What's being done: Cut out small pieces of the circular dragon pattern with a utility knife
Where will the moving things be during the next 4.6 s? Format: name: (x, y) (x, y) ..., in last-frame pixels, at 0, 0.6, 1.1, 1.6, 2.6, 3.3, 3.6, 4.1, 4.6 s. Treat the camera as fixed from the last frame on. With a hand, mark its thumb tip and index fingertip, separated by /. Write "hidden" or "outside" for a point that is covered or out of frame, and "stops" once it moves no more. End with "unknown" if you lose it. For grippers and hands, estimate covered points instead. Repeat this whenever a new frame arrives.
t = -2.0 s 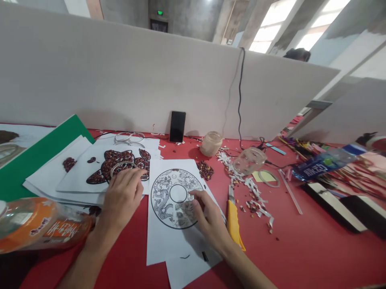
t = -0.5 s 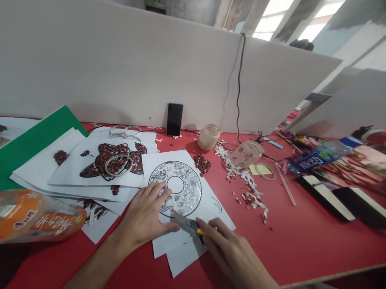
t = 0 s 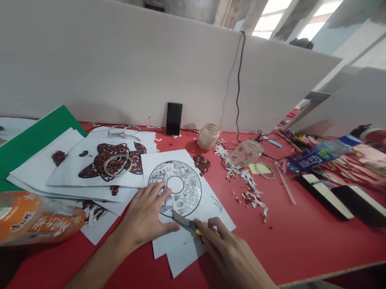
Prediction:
yellow utility knife: (199, 232) (198, 233) (198, 232) (202, 225) (239, 243) (239, 243) (203, 233) (217, 195) (225, 200)
thin roll of white tape: (118, 165) (118, 165) (118, 165) (118, 165) (118, 165) (118, 165) (118, 165) (118, 165) (154, 175)
left hand: (178, 225)/(171, 193) (177, 224)/(169, 186) (176, 223)/(169, 186) (176, 224)/(169, 187) (168, 208)/(169, 187) (164, 211)/(169, 188) (165, 210)/(168, 187) (146, 183)/(151, 170) (157, 184)/(157, 184)
right hand: (210, 235)/(195, 222) (210, 239)/(196, 223) (207, 235)/(196, 222) (206, 225)/(200, 219) (179, 205)/(178, 209) (225, 187)/(224, 193) (207, 238)/(198, 224) (220, 201)/(216, 191) (195, 194)/(190, 182)

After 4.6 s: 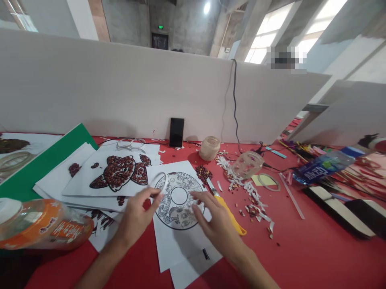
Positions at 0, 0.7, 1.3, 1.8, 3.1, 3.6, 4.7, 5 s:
thin roll of white tape: (157, 185) (168, 195) (168, 197) (167, 200) (138, 179) stops
left hand: (160, 194)/(160, 195) (172, 208)/(177, 201) (170, 208)/(176, 207) (169, 207)/(173, 212) (178, 197)/(177, 201) (177, 199)/(172, 205) (164, 200)/(174, 201) (164, 203)/(176, 204)
right hand: (195, 205)/(191, 193) (180, 202)/(178, 201) (180, 207)/(179, 195) (176, 206)/(174, 211) (183, 206)/(187, 198) (186, 218)/(175, 216) (180, 212)/(175, 214) (181, 213)/(177, 215)

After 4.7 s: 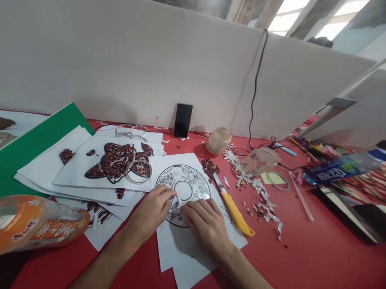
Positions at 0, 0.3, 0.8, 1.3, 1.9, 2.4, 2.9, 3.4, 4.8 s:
yellow utility knife: (233, 210) (233, 210) (233, 210) (233, 210) (233, 210) (233, 210) (233, 202) (204, 245) (207, 246)
left hand: (168, 197)/(180, 197) (169, 199)/(181, 201) (171, 202)/(184, 203) (171, 203)/(182, 204) (170, 202)/(183, 205) (169, 204)/(180, 204) (183, 234)/(176, 204) (186, 240)/(176, 202) (184, 236)/(176, 203)
right hand: (187, 211)/(181, 212) (187, 212)/(182, 213) (186, 214)/(181, 214) (186, 216)/(182, 216) (185, 223)/(177, 212) (192, 227)/(185, 219) (235, 209)/(231, 195) (217, 256)/(199, 238) (218, 254)/(203, 236)

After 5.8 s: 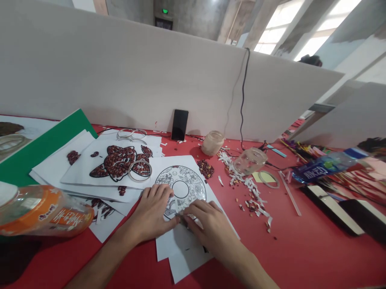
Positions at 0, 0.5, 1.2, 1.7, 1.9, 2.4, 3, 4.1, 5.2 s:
yellow utility knife: (186, 224) (186, 224) (186, 224) (204, 238) (205, 238) (226, 212) (223, 209) stops
thin roll of white tape: (140, 170) (140, 170) (140, 170) (140, 170) (140, 170) (140, 170) (140, 170) (161, 174) (169, 186)
left hand: (176, 215)/(174, 200) (173, 213)/(174, 198) (181, 221)/(174, 199) (184, 230)/(174, 198) (184, 230)/(173, 199) (183, 230)/(173, 200) (183, 228)/(174, 200) (159, 180)/(161, 180) (172, 192)/(175, 190)
right hand: (189, 216)/(185, 217) (179, 209)/(180, 210) (236, 198)/(221, 187) (213, 243)/(203, 229) (214, 246)/(203, 229) (228, 217)/(222, 207) (230, 183)/(225, 182) (183, 182)/(178, 173) (188, 184)/(186, 187)

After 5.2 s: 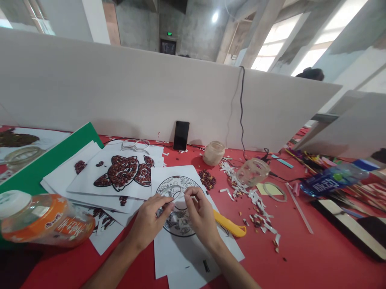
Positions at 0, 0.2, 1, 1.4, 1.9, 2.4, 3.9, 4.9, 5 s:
thin roll of white tape: (169, 197) (167, 194) (165, 195) (135, 176) stops
short white tape strip: hidden hidden hidden (185, 199) (176, 211) (172, 209) (173, 211) hidden hidden
left hand: (172, 203)/(174, 201) (171, 201)/(173, 201) (169, 203)/(173, 208) (141, 184)/(145, 177) (176, 206)/(176, 211) (173, 201)/(169, 207) (163, 207)/(174, 207) (164, 212)/(176, 210) (164, 212)/(176, 211)
right hand: (186, 194)/(185, 198) (188, 195)/(187, 199) (176, 203)/(171, 204) (184, 203)/(182, 201) (176, 213)/(176, 210) (182, 224)/(174, 216) (178, 219)/(174, 221) stops

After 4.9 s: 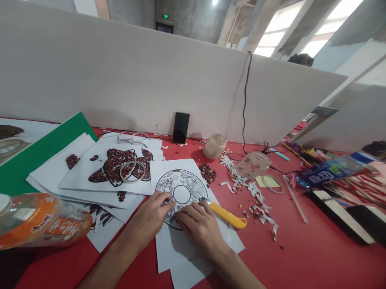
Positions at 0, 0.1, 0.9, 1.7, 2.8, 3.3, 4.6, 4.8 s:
yellow utility knife: (224, 214) (224, 214) (224, 214) (217, 209) (201, 239) (202, 238) (213, 248) (213, 248)
left hand: (165, 207)/(177, 205) (165, 207)/(178, 206) (163, 205)/(178, 205) (176, 230)/(175, 201) (177, 231)/(175, 200) (177, 232)/(175, 200) (173, 221)/(175, 200) (172, 222)/(175, 200)
right hand: (179, 214)/(176, 217) (179, 214)/(176, 218) (176, 224)/(173, 215) (219, 216)/(214, 208) (211, 244)/(199, 232) (210, 243)/(199, 230) (183, 207)/(183, 210) (210, 184)/(207, 186)

